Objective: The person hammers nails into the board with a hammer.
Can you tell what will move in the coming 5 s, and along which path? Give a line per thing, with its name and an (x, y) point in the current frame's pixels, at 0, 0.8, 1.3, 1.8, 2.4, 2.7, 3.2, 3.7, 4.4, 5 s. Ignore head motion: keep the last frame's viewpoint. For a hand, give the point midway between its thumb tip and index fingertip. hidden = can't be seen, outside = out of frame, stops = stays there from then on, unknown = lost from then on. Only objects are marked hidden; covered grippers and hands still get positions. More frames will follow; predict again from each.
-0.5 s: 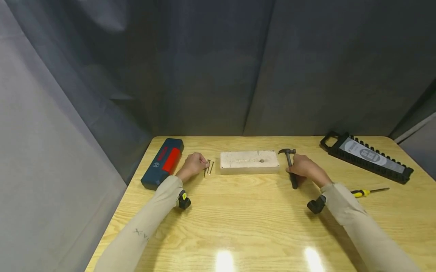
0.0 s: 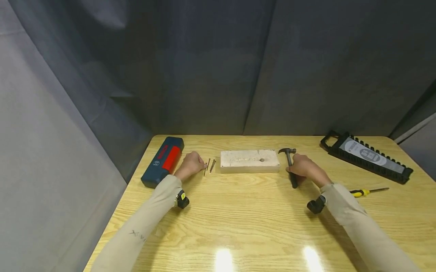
small claw hammer with black grip: (290, 165) (299, 155) (286, 148) (275, 149) (268, 150) (266, 148) (269, 146) (282, 146) (281, 146) (278, 146)
steel nail: (205, 168) (211, 155) (229, 155) (235, 155) (236, 155) (236, 155) (241, 153) (257, 154) stops
left hand: (211, 167) (219, 151) (235, 149) (241, 150) (244, 149) (243, 150) (248, 149) (263, 150) stops
right hand: (293, 168) (307, 162) (293, 154) (282, 156) (275, 156) (273, 154) (274, 151) (289, 151) (287, 153) (285, 151)

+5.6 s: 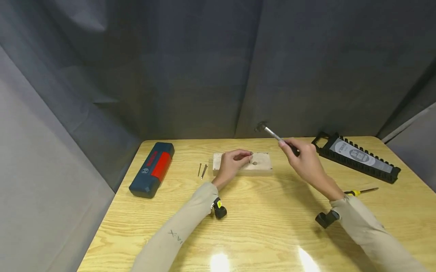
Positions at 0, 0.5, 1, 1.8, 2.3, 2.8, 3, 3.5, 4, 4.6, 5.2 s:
small claw hammer with black grip: (278, 138) (276, 146) (268, 157) (271, 154) (279, 141) (276, 145) (273, 150) (276, 146) (277, 146) (272, 151) (274, 150)
right hand: (282, 147) (281, 153) (278, 160) (279, 158) (284, 152) (282, 155) stops

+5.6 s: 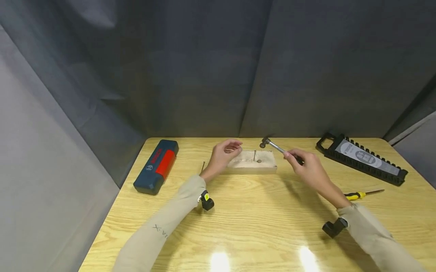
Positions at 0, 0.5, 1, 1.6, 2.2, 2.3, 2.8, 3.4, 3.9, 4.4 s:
small claw hammer with black grip: (281, 150) (281, 146) (280, 148) (278, 148) (276, 149) (276, 149) (275, 148) (270, 152) (271, 144) (272, 146)
steel nail: (203, 166) (203, 166) (202, 167) (203, 165) (234, 149) (237, 150) (247, 154) stops
left hand: (247, 146) (215, 154) (209, 168) (212, 157) (239, 148) (243, 148) (253, 152) stops
right hand: (288, 155) (288, 151) (286, 153) (284, 154) (283, 155) (283, 154) (282, 153) (277, 156) (277, 149) (276, 154)

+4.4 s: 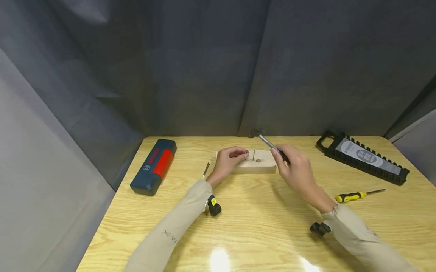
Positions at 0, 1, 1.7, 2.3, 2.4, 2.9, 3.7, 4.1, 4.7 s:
small claw hammer with black grip: (271, 146) (267, 153) (264, 155) (273, 142) (267, 149) (266, 153) (263, 152) (266, 155) (266, 151)

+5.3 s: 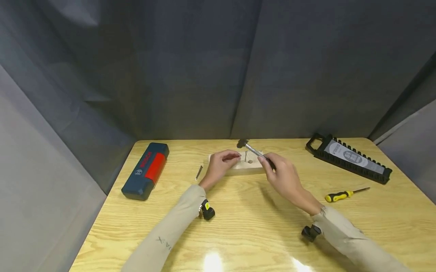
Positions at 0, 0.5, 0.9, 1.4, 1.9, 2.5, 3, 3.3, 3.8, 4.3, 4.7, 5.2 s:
small claw hammer with black grip: (258, 153) (261, 147) (262, 151) (268, 153) (269, 149) (271, 147) (271, 149) (272, 148) (276, 144) (269, 146) (261, 147) (258, 146)
steel nail: (199, 172) (199, 172) (199, 172) (199, 172) (199, 172) (199, 172) (195, 171) (193, 172) (197, 162) (225, 154) (231, 155) (229, 153)
left hand: (246, 157) (246, 157) (245, 157) (245, 155) (244, 152) (211, 150) (203, 171) (201, 170) (206, 154) (232, 149) (237, 150) (238, 148)
right hand: (265, 160) (267, 159) (269, 158) (275, 156) (278, 153) (278, 151) (279, 152) (279, 151) (283, 148) (275, 150) (268, 152) (265, 151)

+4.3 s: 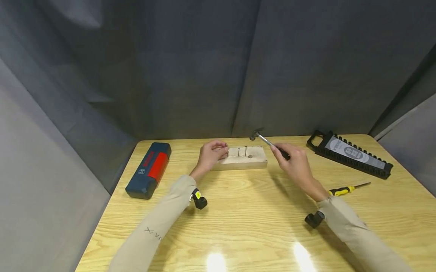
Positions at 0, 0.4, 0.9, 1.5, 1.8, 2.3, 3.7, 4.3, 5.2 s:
small claw hammer with black grip: (270, 144) (262, 145) (259, 144) (258, 145) (252, 148) (253, 142) (248, 150) (255, 137) (248, 148)
right hand: (277, 147) (269, 149) (266, 148) (265, 149) (260, 150) (259, 148) (256, 153) (260, 148) (257, 151)

